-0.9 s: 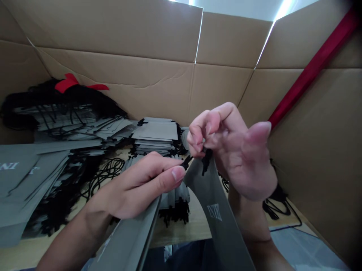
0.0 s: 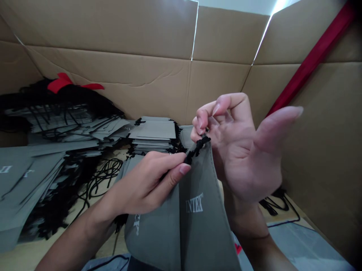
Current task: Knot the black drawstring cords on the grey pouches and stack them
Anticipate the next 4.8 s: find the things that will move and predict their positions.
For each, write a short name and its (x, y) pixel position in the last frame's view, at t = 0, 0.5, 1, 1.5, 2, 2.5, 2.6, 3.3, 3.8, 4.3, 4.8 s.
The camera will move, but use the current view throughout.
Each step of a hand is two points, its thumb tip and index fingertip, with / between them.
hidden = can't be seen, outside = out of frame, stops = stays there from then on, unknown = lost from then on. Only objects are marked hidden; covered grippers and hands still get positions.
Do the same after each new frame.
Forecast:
bunch of grey drawstring pouches: (154, 222) (154, 222) (156, 222) (162, 218) (157, 215) (169, 214) (170, 216) (165, 221) (168, 219) (172, 215) (131, 224)
single grey drawstring pouch: (204, 211) (204, 211) (204, 211) (203, 212) (193, 211) (191, 196) (191, 196) (194, 216) (204, 212) (199, 202) (198, 191)
left hand: (189, 167)/(169, 183) (188, 166)/(168, 182) (189, 166)/(170, 182) (188, 165)/(173, 183) (184, 157)/(186, 166) (183, 148)/(184, 149) (184, 150)/(183, 151) (182, 158)/(177, 154) (184, 149)/(180, 147) (188, 150)/(188, 149) (187, 155)/(185, 156)
right hand: (297, 78)/(220, 118) (273, 90)/(217, 116) (270, 87)/(215, 118) (234, 99)/(201, 127) (173, 163)/(183, 158) (169, 158)/(181, 153) (169, 156)/(181, 154) (172, 159)/(184, 151) unknown

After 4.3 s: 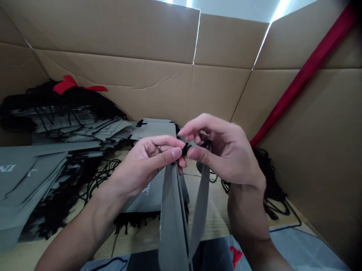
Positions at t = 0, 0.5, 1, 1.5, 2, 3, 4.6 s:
bunch of grey drawstring pouches: (174, 215) (135, 222) (167, 207) (163, 216) (153, 218) (165, 204) (69, 215)
single grey drawstring pouch: (201, 202) (200, 191) (197, 201) (187, 216) (186, 213) (225, 214) (201, 191)
left hand: (190, 152)/(190, 151) (190, 157)/(187, 157) (186, 155)/(186, 156) (184, 168)/(181, 164) (178, 161)/(180, 158) (191, 161)/(185, 153) (82, 129)/(96, 149)
right hand: (184, 155)/(181, 139) (177, 164)/(181, 153) (174, 163)/(184, 158) (171, 160)/(180, 161) (184, 140)/(179, 150) (194, 146)/(209, 128) (170, 160)/(172, 162)

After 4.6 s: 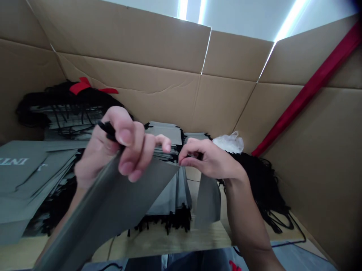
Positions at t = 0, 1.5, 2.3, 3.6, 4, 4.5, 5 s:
bunch of grey drawstring pouches: (110, 207) (165, 186) (170, 195) (172, 193) (173, 194) (173, 192) (168, 202)
single grey drawstring pouch: (208, 197) (202, 204) (201, 195) (198, 209) (198, 202) (193, 203) (193, 214)
left hand: (131, 134)/(124, 150) (183, 152)/(189, 146) (183, 152)/(181, 167) (174, 152)/(185, 161) (182, 157)/(191, 156) (174, 166)/(189, 166) (181, 154)/(182, 161)
right hand: (179, 165)/(180, 167) (183, 148)/(182, 142) (190, 151)/(188, 150) (190, 160)/(191, 158) (195, 155)/(196, 156) (193, 158)/(190, 160) (191, 159)/(195, 161)

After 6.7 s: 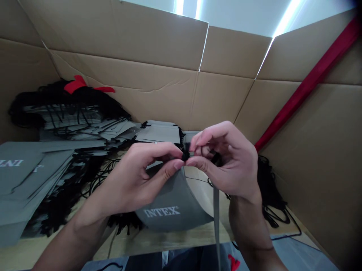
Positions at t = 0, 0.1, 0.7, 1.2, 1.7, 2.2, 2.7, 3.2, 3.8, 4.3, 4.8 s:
bunch of grey drawstring pouches: (170, 202) (170, 195) (167, 191) (169, 192) (166, 196) (170, 204) (166, 226) (172, 210) (152, 227) (152, 230) (165, 226)
single grey drawstring pouch: (217, 215) (214, 214) (205, 210) (206, 213) (197, 204) (208, 215) (214, 218) (211, 213) (212, 207) (214, 212) (206, 206)
left hand: (183, 162)/(184, 168) (184, 161)/(184, 166) (175, 158)/(190, 159) (172, 157)/(187, 161) (196, 163)/(193, 158) (188, 168)/(185, 182) (189, 179)/(187, 191) (185, 173)/(183, 189) (190, 165)/(182, 178) (188, 157)/(184, 178) (194, 163)/(183, 179)
right hand: (181, 169)/(196, 151) (181, 166)/(193, 157) (194, 156)/(194, 159) (193, 158)/(193, 160) (192, 151)/(196, 159) (177, 188)/(188, 173) (182, 201)/(194, 174) (179, 187)/(194, 172) (192, 178)/(193, 149) (205, 162)/(226, 154) (210, 145)/(229, 150)

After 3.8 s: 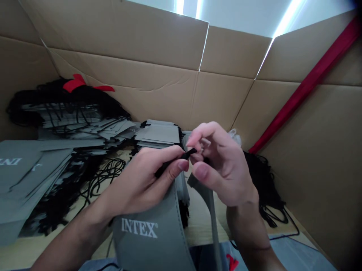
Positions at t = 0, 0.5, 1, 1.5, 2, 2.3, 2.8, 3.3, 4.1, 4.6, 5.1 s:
bunch of grey drawstring pouches: (150, 226) (150, 229) (163, 226) (175, 217) (174, 214) (166, 214) (159, 226) (167, 231) (172, 227) (169, 194) (146, 150)
single grey drawstring pouch: (209, 207) (211, 212) (203, 206) (211, 208) (213, 208) (222, 212) (212, 226) (215, 214) (215, 209) (232, 227) (205, 191)
left hand: (189, 164)/(180, 177) (187, 157)/(183, 177) (193, 163)/(181, 178) (192, 162)/(185, 180) (190, 164)/(183, 180) (191, 168)/(183, 184) (187, 177)/(174, 195) (191, 177)/(176, 197) unknown
right hand: (190, 178)/(192, 149) (203, 161)/(224, 153) (208, 145)/(227, 149) (190, 163)/(197, 148) (180, 183)/(190, 168) (182, 184)/(192, 169) (192, 186)/(197, 171) (193, 179)/(197, 167) (191, 165)/(193, 162) (171, 183)/(186, 158) (177, 140)/(188, 142)

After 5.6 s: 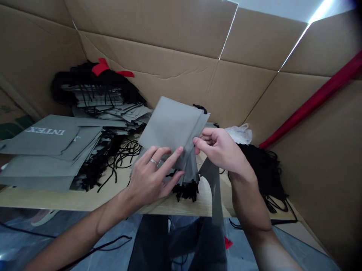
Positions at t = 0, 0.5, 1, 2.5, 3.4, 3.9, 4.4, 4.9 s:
bunch of grey drawstring pouches: (170, 132) (163, 156) (160, 158) (156, 163) (157, 165) stops
single grey drawstring pouch: (213, 184) (235, 188) (216, 181) (214, 178) stops
left hand: (178, 167)/(184, 148) (159, 169)/(169, 164) (162, 172)/(162, 171) (172, 155)/(175, 152) (175, 156)/(172, 153) (173, 156)/(175, 155) (183, 151)/(180, 147) (181, 153)/(180, 152)
right hand: (188, 143)/(196, 150) (192, 145)/(200, 154) (194, 155)/(196, 149) (199, 154)/(187, 163) (196, 155)/(179, 159) (197, 161)/(195, 159) (192, 151)/(191, 151) (184, 147)/(185, 149)

